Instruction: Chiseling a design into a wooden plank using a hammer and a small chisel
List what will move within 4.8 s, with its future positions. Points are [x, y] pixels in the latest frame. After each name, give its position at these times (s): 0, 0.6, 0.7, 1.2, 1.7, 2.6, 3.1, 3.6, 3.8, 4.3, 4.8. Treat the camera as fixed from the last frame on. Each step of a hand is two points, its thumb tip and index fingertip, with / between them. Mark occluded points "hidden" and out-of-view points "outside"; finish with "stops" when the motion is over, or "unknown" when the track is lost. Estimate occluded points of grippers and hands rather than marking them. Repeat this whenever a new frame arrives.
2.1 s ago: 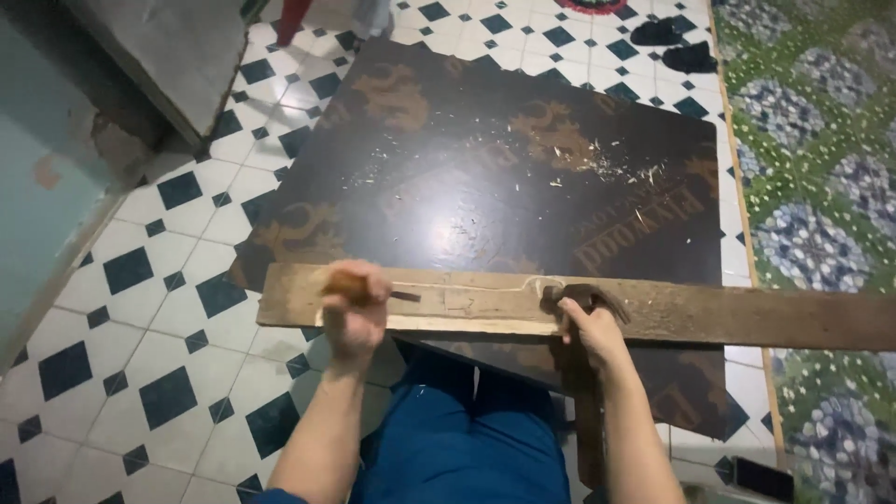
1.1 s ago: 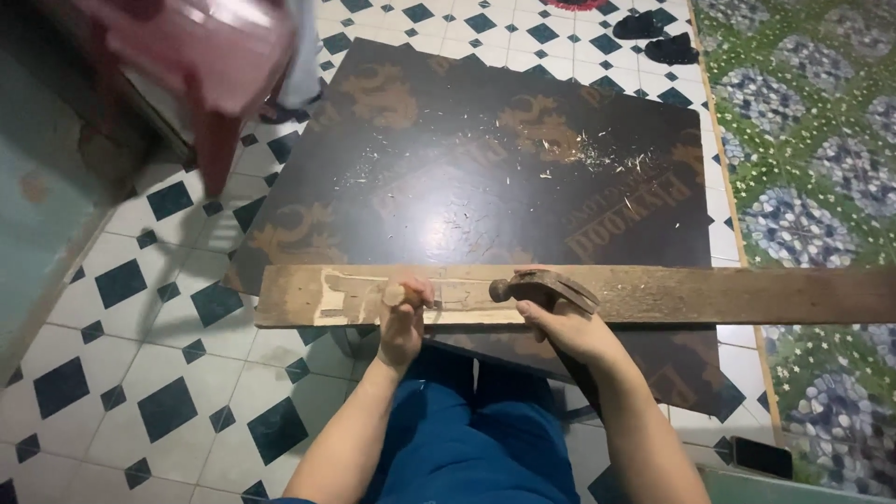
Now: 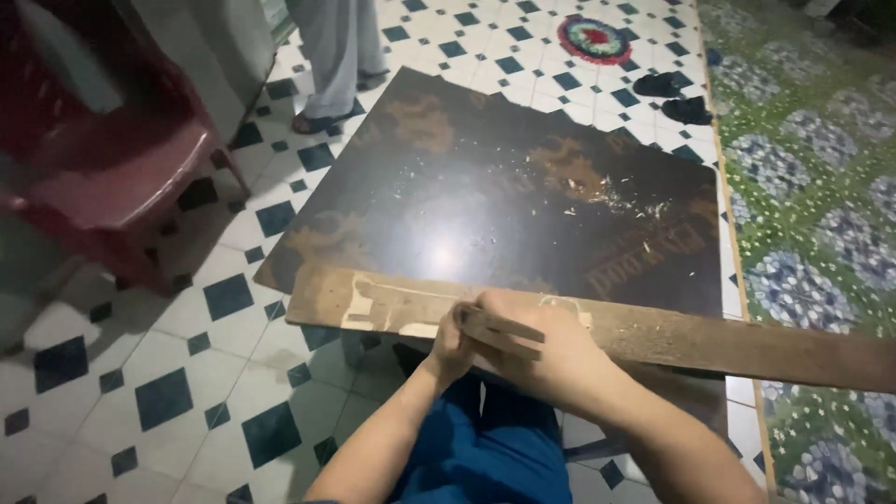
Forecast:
small chisel with wooden handle: [463, 324] [476, 319] [479, 318] [482, 314] [472, 311] [411, 306] [431, 309] [441, 321] [452, 332] [443, 315] [435, 300]
claw hammer with wooden handle: [498, 333] [519, 318] [525, 313] [537, 303] [573, 288] [578, 338] [577, 338] [565, 314] [525, 333] [493, 348] [598, 350]
left hand: [474, 319]/[482, 308] [481, 321]/[494, 310] [483, 320]/[496, 301] [491, 318]/[497, 307] [482, 304]/[481, 311] [368, 305]/[405, 293] [394, 315]/[427, 299] [439, 331]/[456, 315] [461, 340]/[484, 324] [460, 341]/[480, 329] [395, 302]/[437, 291]
right hand: [459, 347]/[481, 325] [490, 329]/[496, 315] [495, 324]/[491, 287] [501, 311]/[499, 282] [523, 295]/[524, 248] [547, 341]/[560, 376] [530, 335]/[541, 317] [529, 323]/[525, 277] [507, 349]/[495, 293] [519, 330]/[519, 332] [563, 369]/[585, 348]

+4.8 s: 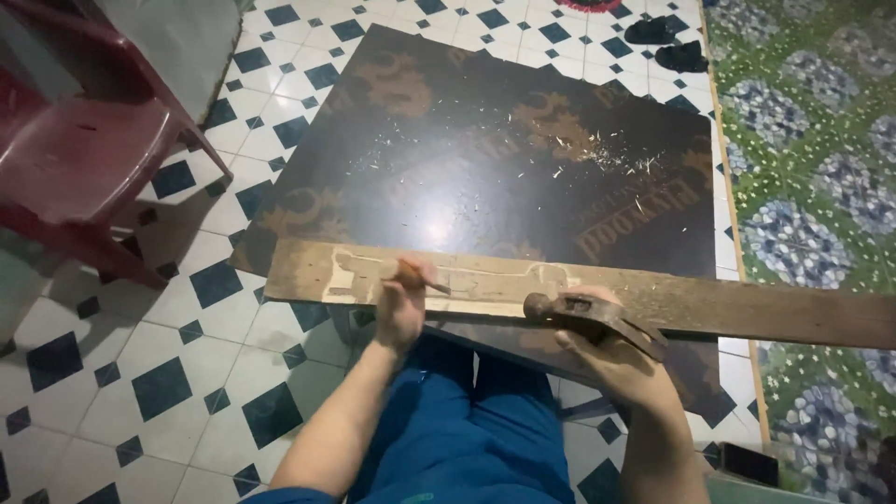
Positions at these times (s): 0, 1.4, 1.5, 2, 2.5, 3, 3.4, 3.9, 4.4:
small chisel with wooden handle: [419, 279] [421, 302] [420, 302] [417, 310] [433, 320] [415, 293] [401, 271] [414, 289] [415, 296]
claw hammer with wooden handle: [591, 319] [571, 324] [569, 324] [570, 330] [513, 338] [465, 331] [574, 323] [569, 321] [549, 330]
left hand: [376, 284]/[421, 269] [402, 321]/[437, 295] [400, 321]/[435, 296] [409, 328]/[436, 302] [433, 320]/[465, 300] [454, 319]/[464, 311] [392, 276]/[411, 276] [416, 294]/[427, 286] [427, 306]/[435, 296]
right hand: [555, 341]/[578, 318] [529, 338]/[527, 287] [526, 344]/[525, 291] [528, 346]/[525, 297] [468, 352]/[464, 300] [449, 336]/[448, 318] [523, 343]/[529, 287] [528, 337]/[523, 290] [501, 348]/[489, 297]

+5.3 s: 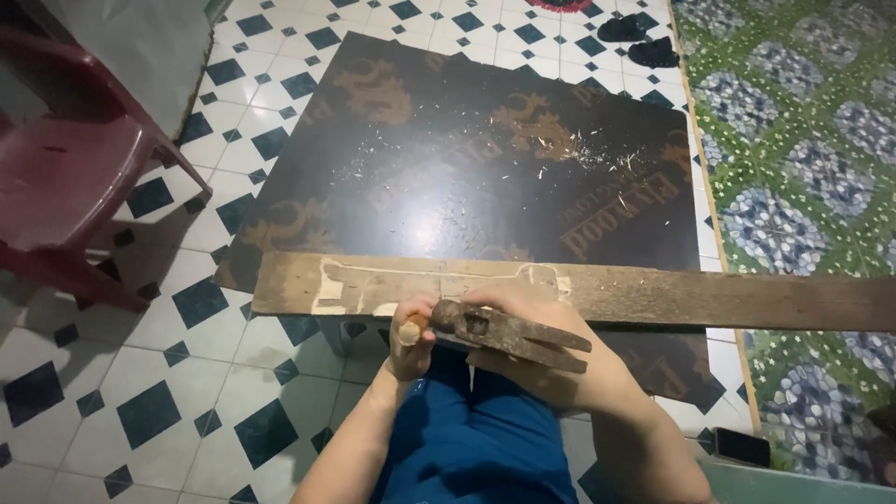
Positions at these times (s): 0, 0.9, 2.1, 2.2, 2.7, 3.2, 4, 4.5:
small chisel with wooden handle: [414, 326] hidden [448, 296] [449, 289] [457, 261] [451, 249] [427, 252] [422, 248]
claw hammer with wooden handle: [510, 335] [481, 340] [500, 305] [488, 297] [491, 224] [484, 208] [522, 210] [505, 220]
left hand: [431, 339]/[435, 316] [448, 306]/[450, 289] [448, 291]/[467, 284] [441, 275]/[459, 286] [480, 265]/[466, 256] [471, 267]/[458, 260] [450, 253]/[436, 255] [443, 244]/[440, 257]
right hand: [469, 355]/[460, 308] [449, 339]/[433, 324] [466, 312]/[456, 279] [469, 312]/[455, 274] [448, 259]/[469, 231] [447, 246]/[462, 224] [483, 244]/[493, 221] [473, 251]/[487, 236]

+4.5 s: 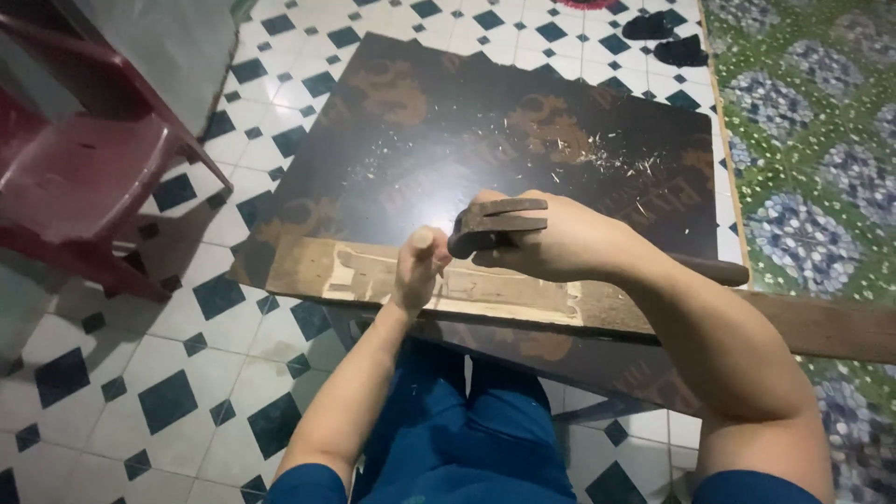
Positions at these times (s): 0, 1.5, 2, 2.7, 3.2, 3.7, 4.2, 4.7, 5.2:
small chisel with wooden handle: [427, 252] [445, 265] [441, 256] [445, 265] [442, 261] [435, 266] [454, 260] [446, 255] [423, 233]
claw hammer with wooden handle: [504, 227] [474, 235] [482, 200] [474, 222] [478, 230] [484, 230] [502, 228] [527, 247] [564, 254]
left hand: [447, 248]/[445, 261] [467, 259]/[459, 272] [464, 255]/[455, 264] [475, 254]/[464, 266] [453, 259]/[446, 261] [457, 253]/[456, 253] [475, 255]/[465, 260] [482, 252]/[466, 253] [427, 184]/[425, 204]
right hand: [471, 258]/[486, 242] [446, 262]/[466, 243] [440, 232]/[440, 224] [461, 242]/[458, 232] [452, 248]/[460, 239] [463, 253]/[476, 250] [478, 240]/[488, 230] [502, 258]/[506, 230] [531, 274]/[530, 240]

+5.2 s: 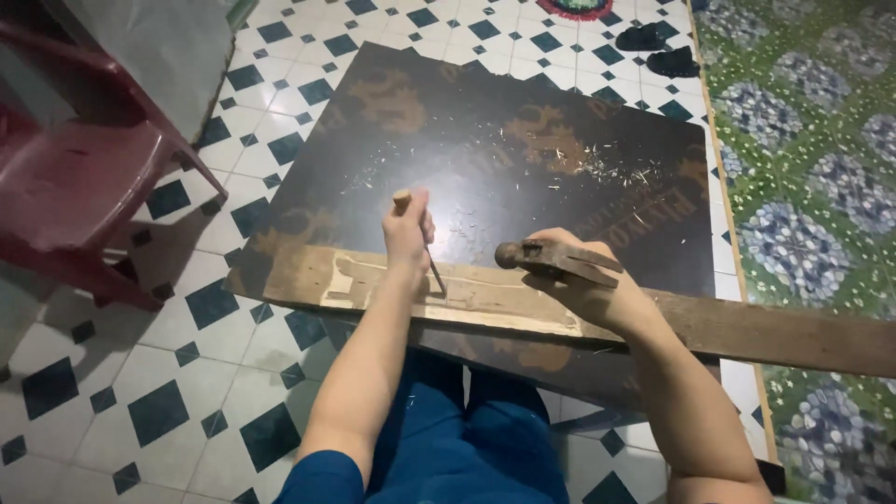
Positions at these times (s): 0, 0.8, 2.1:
small chisel with wooden handle: [419, 238] [425, 264] [418, 303]
claw hammer with wooden handle: [560, 262] [551, 274] [539, 291]
left hand: [424, 190]/[422, 210] [418, 234]/[435, 268] [407, 323]/[431, 299]
right hand: [527, 281]/[527, 247] [521, 293]/[519, 249] [511, 311]/[504, 265]

